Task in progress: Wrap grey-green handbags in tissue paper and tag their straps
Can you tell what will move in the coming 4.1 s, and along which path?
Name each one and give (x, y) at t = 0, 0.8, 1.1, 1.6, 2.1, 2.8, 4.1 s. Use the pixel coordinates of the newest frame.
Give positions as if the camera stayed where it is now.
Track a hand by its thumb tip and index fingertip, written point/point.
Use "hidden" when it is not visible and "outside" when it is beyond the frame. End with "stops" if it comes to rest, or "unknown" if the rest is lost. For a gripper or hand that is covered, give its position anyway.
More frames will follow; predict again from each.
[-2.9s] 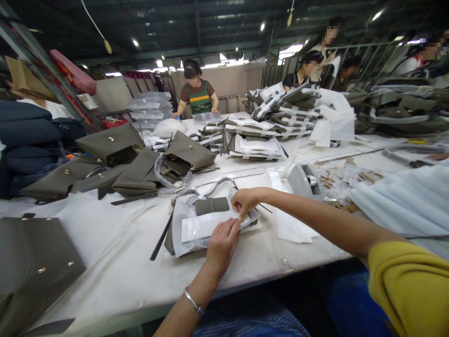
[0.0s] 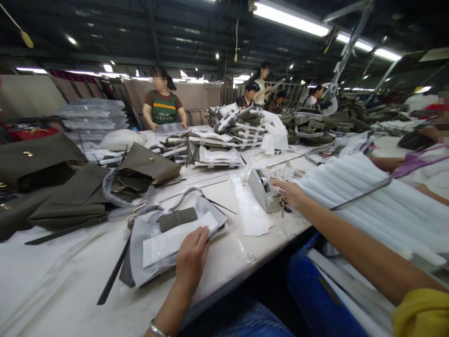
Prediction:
tissue-wrapped grey-green handbag: (172, 240) (169, 241) (171, 240) (178, 236) (178, 235) (181, 236) (178, 230)
piece of clear tape: hidden (279, 203) (281, 212) (216, 229) (206, 226) (202, 226) hidden
left hand: (205, 240)/(210, 228) (207, 240)/(209, 228) (207, 240)/(209, 228) (206, 239)/(209, 229) (206, 238)/(209, 231) (204, 237)/(209, 230) (195, 250)/(199, 235)
right hand: (270, 179)/(269, 185) (278, 206)/(280, 209) (285, 222)/(281, 221) (221, 235)/(227, 229) (210, 233)/(212, 225) (200, 229)/(203, 223) (209, 208)/(204, 200)

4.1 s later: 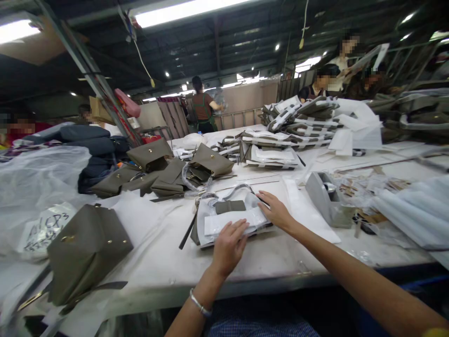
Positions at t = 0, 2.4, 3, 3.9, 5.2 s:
tissue-wrapped grey-green handbag: (228, 217) (263, 127) stops
grey-green handbag with gold clasp: (209, 163) (220, 151) (237, 235) (242, 236) (240, 242)
left hand: (244, 235)/(249, 223) (212, 122)/(212, 128) (240, 211)/(242, 205) (223, 260)/(237, 232) (219, 212)/(217, 215)

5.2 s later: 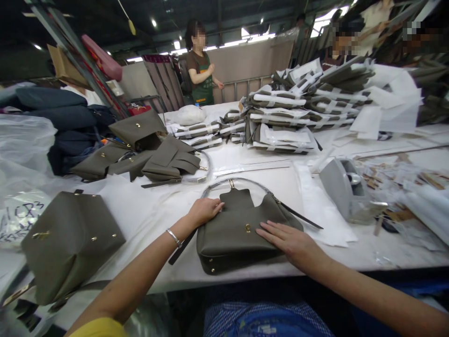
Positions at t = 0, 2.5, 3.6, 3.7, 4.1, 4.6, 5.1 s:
grey-green handbag with gold clasp: (242, 232) (239, 235) (231, 236) (237, 240) (239, 241) (241, 245) (236, 239)
white tissue paper sheet: hidden hidden (134, 194) (149, 196) (221, 207) (236, 219) (241, 214)
left hand: (222, 204)/(220, 206) (249, 260)/(260, 245) (252, 268)/(250, 243) (253, 269)/(250, 244) (248, 257)/(254, 243) (253, 265)/(252, 251) (253, 266)/(255, 244)
right hand: (286, 241)/(257, 231) (249, 238)/(240, 222) (152, 178)/(157, 178) unknown

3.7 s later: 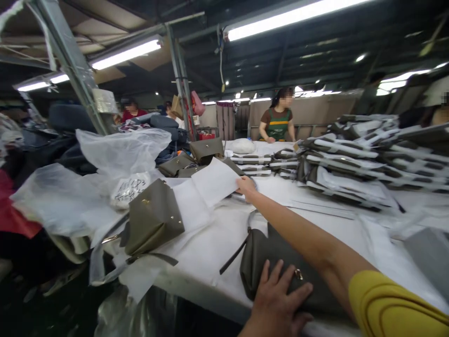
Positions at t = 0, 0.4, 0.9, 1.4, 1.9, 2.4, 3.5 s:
grey-green handbag with gold clasp: (291, 276) (292, 280) (295, 286) (290, 275) (289, 269) (292, 268) (300, 265)
white tissue paper sheet: (208, 202) (273, 234) (293, 251) (301, 248) (287, 269) (287, 267) (300, 267)
left hand: (311, 322)/(311, 287) (301, 307)/(314, 290) (311, 318)/(310, 299) (310, 320)/(315, 291) (308, 318)/(302, 288) (311, 317)/(308, 294) (297, 278)/(299, 256)

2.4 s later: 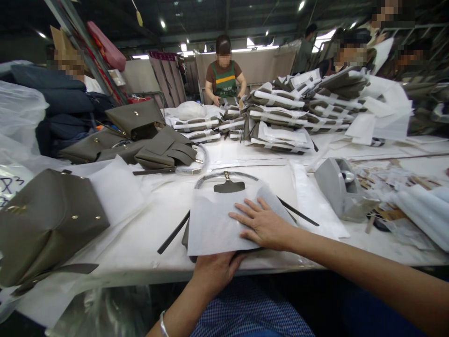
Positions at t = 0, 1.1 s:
white tissue paper sheet: (226, 221) (236, 217)
left hand: (243, 253)/(242, 236) (234, 227)/(236, 208)
right hand: (239, 234)/(230, 214) (246, 231)/(236, 221)

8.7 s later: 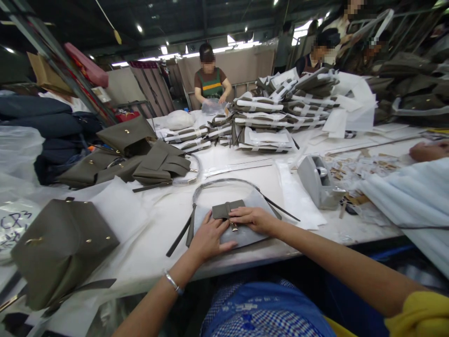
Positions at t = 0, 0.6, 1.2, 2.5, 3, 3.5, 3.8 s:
grey-green handbag with gold clasp: (232, 221) (232, 221) (231, 220) hidden hidden hidden (221, 228)
white tissue paper sheet: (235, 229) (234, 228) (232, 227) hidden hidden hidden (220, 233)
white foam padding strip: hidden hidden hidden hidden hidden outside (239, 220)
left hand: (236, 245)/(233, 222) (234, 248)/(242, 237) (233, 248)/(240, 236) unknown
right hand: (240, 222)/(229, 223) (242, 225)/(229, 222) (243, 225)/(229, 221) (408, 240)/(397, 231) unknown

